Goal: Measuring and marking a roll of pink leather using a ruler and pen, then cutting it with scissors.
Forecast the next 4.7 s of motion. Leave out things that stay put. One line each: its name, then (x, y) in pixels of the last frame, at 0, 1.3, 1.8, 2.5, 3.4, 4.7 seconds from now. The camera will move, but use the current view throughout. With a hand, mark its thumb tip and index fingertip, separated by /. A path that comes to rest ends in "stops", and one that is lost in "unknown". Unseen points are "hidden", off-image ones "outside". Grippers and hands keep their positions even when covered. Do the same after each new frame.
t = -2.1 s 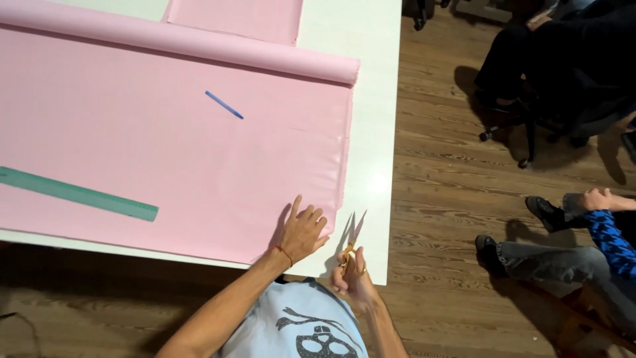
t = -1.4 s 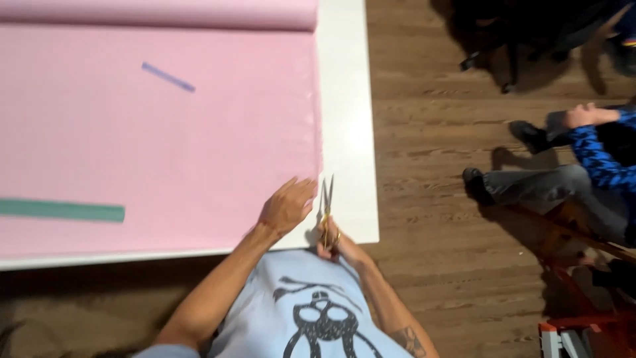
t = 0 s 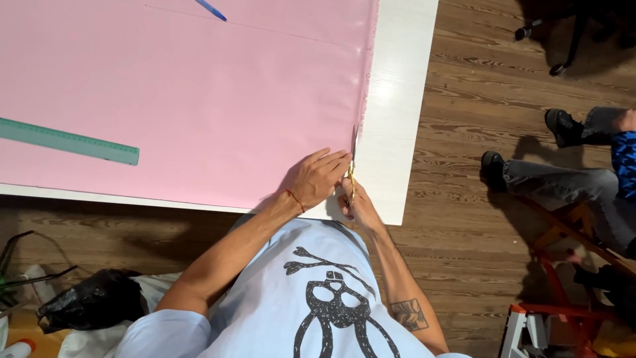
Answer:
gold-handled scissors: (352, 167) (355, 161) (355, 162) (357, 159) (358, 157) (357, 153)
right hand: (348, 177)/(335, 188) (352, 168)/(341, 181) (357, 167)/(338, 180) (359, 166)/(338, 177) (353, 169)/(340, 173) (360, 162)/(349, 183)

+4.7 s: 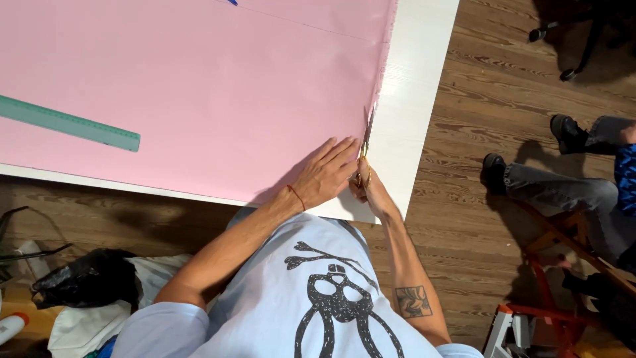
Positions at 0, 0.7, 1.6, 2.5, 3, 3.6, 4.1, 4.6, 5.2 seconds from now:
gold-handled scissors: (365, 149) (365, 147) (368, 144) (369, 136) (373, 127) (373, 126) (374, 120) (375, 116) (375, 110)
left hand: (347, 177)/(355, 160) (341, 178)/(355, 163) (342, 180)/(351, 170) (345, 182)/(353, 175) (348, 186)/(354, 176) (346, 186)/(356, 173) (346, 186)/(352, 178) stops
right hand: (367, 160)/(353, 179) (367, 156)/(347, 168) (372, 152)/(355, 170) (362, 149)/(350, 160) (373, 139)/(357, 161) (374, 138)/(361, 160) (372, 131)/(361, 150) (376, 128)/(362, 150) (370, 123)/(362, 139)

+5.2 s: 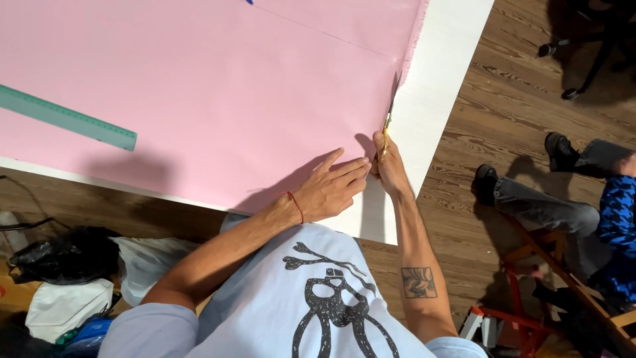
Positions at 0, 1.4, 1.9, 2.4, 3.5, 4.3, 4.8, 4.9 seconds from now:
gold-handled scissors: (388, 119) (392, 106) (393, 101) (396, 98) (395, 86) (397, 79) stops
right hand: (382, 132)/(371, 146) (390, 118)/(375, 135) (393, 114)/(379, 138) (389, 111)/(378, 129) (396, 96)/(381, 124) (399, 90)/(383, 119) (393, 88)/(374, 104) (393, 88)/(375, 103)

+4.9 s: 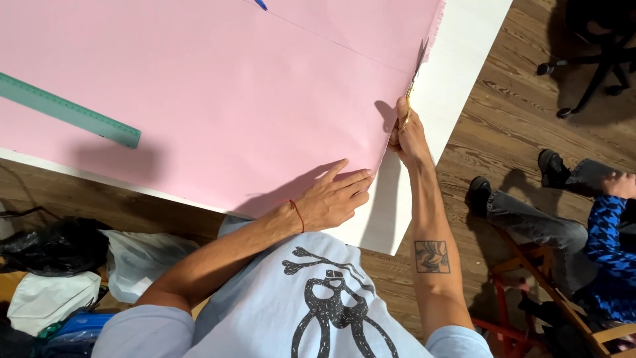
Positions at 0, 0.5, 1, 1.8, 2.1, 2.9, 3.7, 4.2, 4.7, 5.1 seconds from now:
gold-handled scissors: (411, 87) (413, 78) (415, 72) (426, 64) (441, 67) (489, 172) (463, 185) (461, 166) (503, 204) (515, 196)
thin pink leather strip: hidden hidden (427, 64) (427, 64) (432, 71) (452, 130) hidden hidden hidden hidden
left hand: (352, 205)/(359, 195) (351, 207)/(359, 197) (351, 205)/(360, 197) (351, 208)/(357, 200) (350, 208)/(360, 197) (332, 172)/(329, 166) (407, 260)/(394, 258) (410, 273)/(396, 270) (394, 271)/(388, 261) (337, 262)/(336, 248)
right hand: (405, 98)/(385, 112) (413, 88)/(393, 118) (408, 82)/(393, 104) (415, 69)/(396, 92) (432, 62)/(412, 88) (461, 146)/(472, 153) (429, 161)/(433, 167) (421, 145)/(412, 140) (487, 183)/(478, 183) (498, 174)/(485, 169)

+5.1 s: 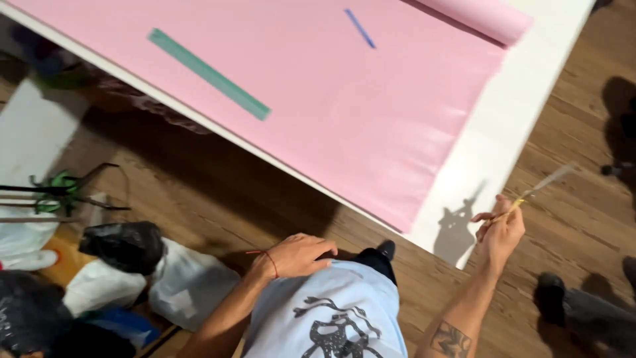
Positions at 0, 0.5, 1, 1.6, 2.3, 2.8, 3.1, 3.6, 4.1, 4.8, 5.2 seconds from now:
gold-handled scissors: (520, 201) (380, 145) (385, 4) outside stops
green plastic ruler: (210, 74) (210, 74) (210, 74) (226, 72) (316, 65) (323, 64) (327, 61) (330, 59) (330, 58) (337, 58) (337, 51)
blue pen: (360, 28) (360, 28) (360, 28) (345, 65) (362, 111) (373, 109) (374, 108) (377, 105) (380, 103) (392, 100) (393, 94)
left hand: (329, 265)/(331, 255) (284, 211)/(289, 200) (214, 110)/(215, 102) (211, 73)/(204, 52) (299, 81)/(298, 51) (289, 78)/(289, 51) (290, 76)/(291, 50) (293, 74)/(293, 49) (293, 79)/(295, 52) (292, 83)/(296, 52) (296, 79)/(301, 47)
right hand: (514, 203)/(501, 200) (391, 161)/(401, 153) (397, 28)/(396, 14) (356, 80)/(354, 81) (363, 125)/(369, 122) (372, 122)/(376, 121) (372, 122)/(388, 115) (376, 118)/(378, 120) (380, 116)/(394, 107) (389, 115)/(407, 105) (392, 109)/(401, 105)

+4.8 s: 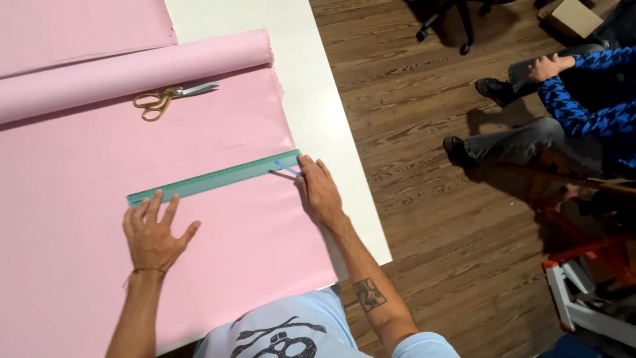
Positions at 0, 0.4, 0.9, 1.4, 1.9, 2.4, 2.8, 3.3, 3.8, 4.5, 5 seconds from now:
blue pen: (290, 169) (289, 162) (335, 152) (359, 158) (354, 155) (352, 161) (352, 161) (352, 158) (356, 170) (400, 198) (417, 209)
left hand: (198, 223)/(175, 198) (198, 218)/(175, 192) (197, 214)/(175, 191) (197, 211)/(177, 189) (199, 210)/(178, 187) (197, 210)/(177, 186) (197, 209)/(176, 187) (196, 209)/(175, 187) (200, 208)/(178, 185) (41, 222)/(44, 172) outside/(30, 177)
right hand: (298, 178)/(302, 157) (295, 171)/(298, 162) (334, 160)/(332, 157) (357, 159)/(353, 159) (353, 156)/(346, 160) (353, 158)/(344, 165) (353, 157)/(344, 166) (353, 154)/(344, 163) (360, 161)/(355, 165) (407, 198)/(399, 194) (422, 210)/(418, 205)

